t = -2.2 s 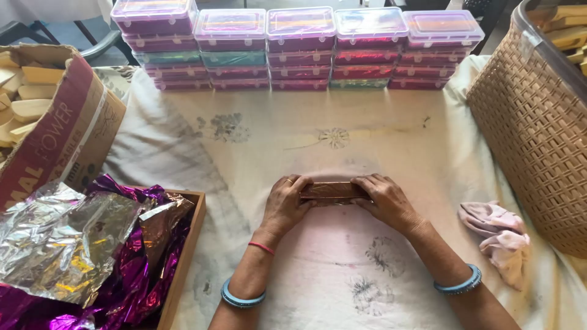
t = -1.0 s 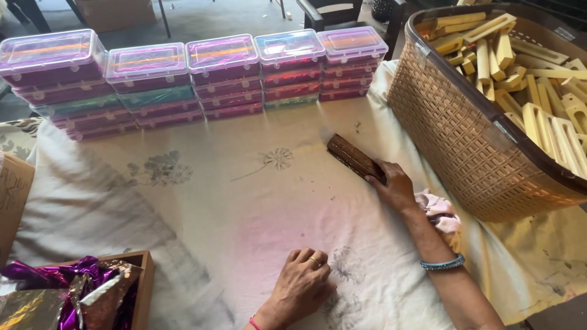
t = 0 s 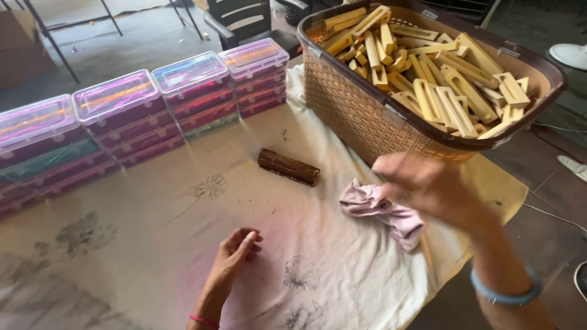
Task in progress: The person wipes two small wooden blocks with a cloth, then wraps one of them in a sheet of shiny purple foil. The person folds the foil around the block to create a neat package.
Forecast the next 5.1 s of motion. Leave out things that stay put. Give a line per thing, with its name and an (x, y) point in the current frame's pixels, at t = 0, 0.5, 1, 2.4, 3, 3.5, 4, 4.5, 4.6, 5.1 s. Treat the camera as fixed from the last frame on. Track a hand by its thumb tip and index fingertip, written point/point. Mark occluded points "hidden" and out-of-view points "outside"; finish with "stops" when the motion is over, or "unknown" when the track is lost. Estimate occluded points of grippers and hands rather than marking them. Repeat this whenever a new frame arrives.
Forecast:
pale pink cloth: (382, 211) (382, 211) (382, 211) (382, 211) (382, 211) (382, 211) (382, 211) (378, 201) (365, 198) (218, 259)
slotted yellow wooden block: hidden hidden (426, 71) hidden hidden hidden (256, 236) (257, 228) (252, 234) (248, 236)
left hand: (254, 236)/(261, 236) (253, 242)/(254, 239) (257, 245)/(255, 243) (262, 243)/(260, 241) (259, 250)/(258, 247) (268, 252)/(268, 249) (210, 245)/(202, 232) (243, 246)/(235, 225) (244, 254)/(233, 238) (233, 266)/(210, 231)
right hand: (377, 192)/(372, 177) (413, 104)/(421, 79) (424, 85)/(422, 61) (354, 27)/(347, 22) unknown

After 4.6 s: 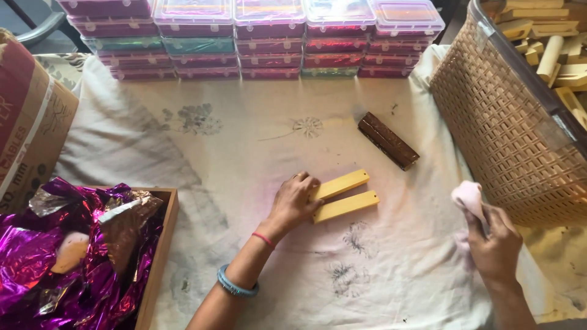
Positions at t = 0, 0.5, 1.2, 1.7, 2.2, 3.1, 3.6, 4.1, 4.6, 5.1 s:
pale pink cloth: (469, 204) (313, 188) (375, 162) (311, 184) (310, 189) (312, 171) (315, 171) (339, 159) (294, 188) (302, 175)
slotted yellow wooden block: (338, 185) (336, 184) (328, 176) (310, 175) (310, 175) (314, 176) (308, 179) (313, 174) (306, 168) (307, 168)
left hand: (322, 200)/(318, 181) (308, 205)/(303, 165) (302, 179)/(304, 174) (293, 173)/(308, 188) (296, 176)/(309, 189) (306, 182)/(311, 193) (293, 173)/(304, 192) (301, 179)/(307, 195) (290, 172)/(302, 182) (290, 177)/(300, 193)
right hand: (464, 213)/(474, 202) (324, 202)/(318, 187) (377, 170)/(369, 156) (318, 198)/(313, 185) (319, 203)/(310, 194) (325, 189)/(319, 170) (325, 189)/(315, 177) (341, 170)/(332, 161) (307, 205)/(295, 181) (311, 190)/(299, 183)

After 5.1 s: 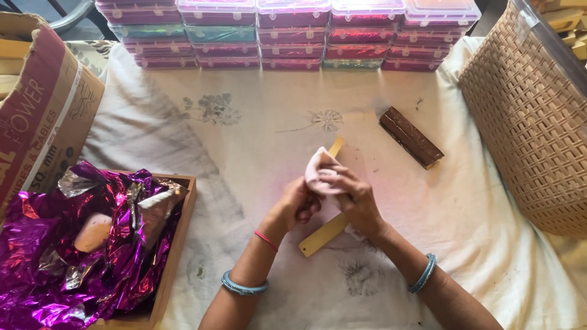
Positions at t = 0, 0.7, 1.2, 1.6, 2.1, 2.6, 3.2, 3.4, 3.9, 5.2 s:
pale pink cloth: (322, 172) (317, 172) (307, 165) (305, 126) (383, 170) (372, 176) (358, 169) (335, 184) (320, 189) (335, 196)
slotted yellow wooden block: (326, 165) (317, 160) (305, 154) (304, 156) (287, 146) stops
slotted yellow wooden block: (327, 233) (327, 233) (327, 233) (327, 233) (327, 233) (340, 198) (335, 198) (340, 187) (333, 188) (336, 195)
left hand: (308, 173)/(317, 190) (304, 170)/(322, 182) (297, 171)/(309, 175) (298, 171)/(308, 175) (301, 184)/(278, 170) (334, 213)/(322, 200) (323, 213)/(318, 179) (320, 202)/(317, 184) (321, 209)/(320, 192) (329, 215)/(329, 189)
right hand: (329, 188)/(318, 180) (333, 193)/(319, 172) (322, 178)/(307, 167) (314, 139)/(301, 126) (389, 192)/(376, 177) (370, 198)/(374, 177) (353, 199)/(355, 175) (343, 200)/(339, 182) (327, 217)/(326, 191) (335, 217)/(323, 204)

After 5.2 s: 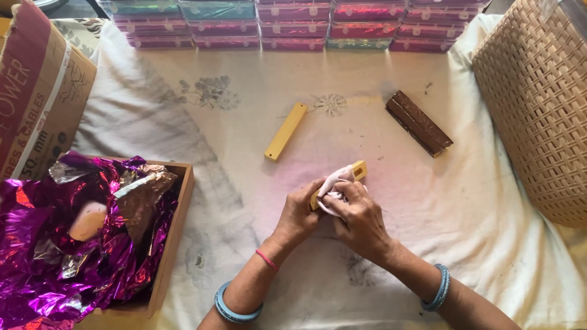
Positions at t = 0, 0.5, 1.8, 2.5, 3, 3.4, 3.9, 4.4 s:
pale pink cloth: (336, 186) (334, 185) (345, 186) (315, 164) (296, 218) (303, 203) (353, 152) (311, 192)
slotted yellow wooden block: (337, 185) (338, 184) (313, 170) (306, 199) (293, 177) (316, 168) (329, 191) (305, 175)
left hand: (329, 205)/(329, 179) (327, 204)/(328, 177) (292, 169)/(287, 157) (298, 176)/(315, 181) (281, 167)/(297, 174) (278, 170)/(316, 158) (328, 193)/(336, 173) (297, 175)/(313, 176)
right hand: (334, 207)/(323, 194) (331, 202)/(328, 192) (336, 198)/(344, 177) (316, 182)/(317, 177) (301, 234)/(297, 228) (299, 215)/(305, 204) (356, 152)/(351, 151) (313, 195)/(309, 189)

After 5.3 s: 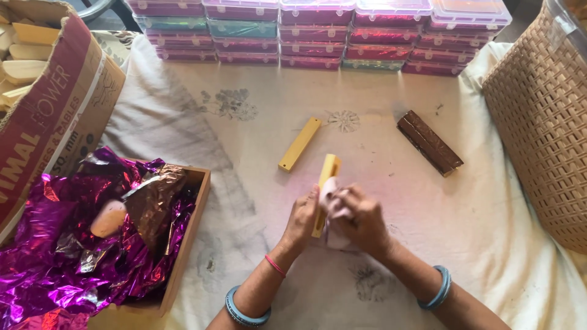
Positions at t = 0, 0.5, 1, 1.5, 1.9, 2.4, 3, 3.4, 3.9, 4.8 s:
pale pink cloth: (334, 202) (321, 214) (317, 221) (320, 222) (348, 181) (344, 193) (360, 181) (366, 167) (328, 208) (362, 174)
slotted yellow wooden block: (325, 194) (317, 191) (314, 187) (310, 188) (334, 211) (306, 189) (335, 216) (336, 199) (308, 187) (333, 216)
left hand: (312, 187)/(327, 206) (308, 186)/(327, 202) (304, 183)/(322, 202) (299, 182)/(316, 198) (327, 197)/(340, 206) (300, 178)/(314, 183) (332, 196)/(346, 202) (329, 193)/(342, 203) (303, 178)/(314, 184) (336, 200)/(344, 209)
right hand: (332, 207)/(332, 199) (322, 221)/(320, 209) (316, 230)/(320, 218) (318, 232)/(318, 216) (344, 193)/(348, 183) (337, 200)/(337, 194) (354, 183)/(356, 169) (359, 176)/(359, 170) (323, 219)/(324, 206) (357, 183)/(353, 175)

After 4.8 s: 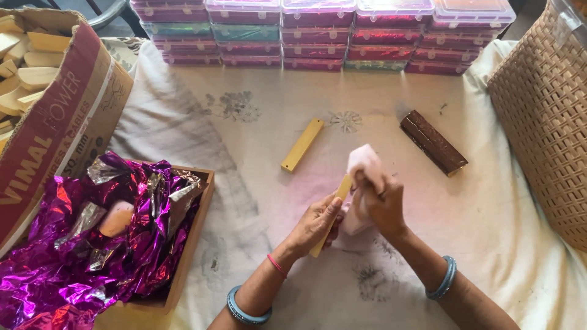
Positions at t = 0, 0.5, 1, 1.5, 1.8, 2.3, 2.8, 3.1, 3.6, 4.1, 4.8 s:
pale pink cloth: (364, 172) (334, 192) (322, 230) (370, 190) (412, 164) (408, 165) (364, 168) (355, 180) (368, 172) (332, 215) (343, 198)
slotted yellow wooden block: (302, 145) (302, 145) (302, 145) (302, 145) (302, 145) (321, 143) (350, 172) (349, 170) (352, 173) (349, 168) (354, 168)
slotted yellow wooden block: (332, 213) (318, 201) (309, 192) (329, 205) (376, 184) stops
left hand: (337, 198)/(346, 208) (314, 180)/(334, 192) (309, 178)/(316, 193) (328, 179)/(329, 176) (369, 165)/(366, 149) (317, 154)/(308, 157) (336, 172)/(346, 185) (338, 172)/(351, 180) (336, 170)/(346, 182) (310, 161)/(347, 167) (323, 173)/(341, 195)
right hand: (359, 181)/(355, 174) (334, 204)/(334, 183) (326, 235)/(316, 226) (373, 185)/(370, 181) (422, 156)/(418, 154) (411, 152)/(414, 151) (365, 176)/(366, 157) (357, 193)/(353, 175) (364, 175)/(370, 161) (338, 216)/(333, 202) (339, 201)/(339, 187)

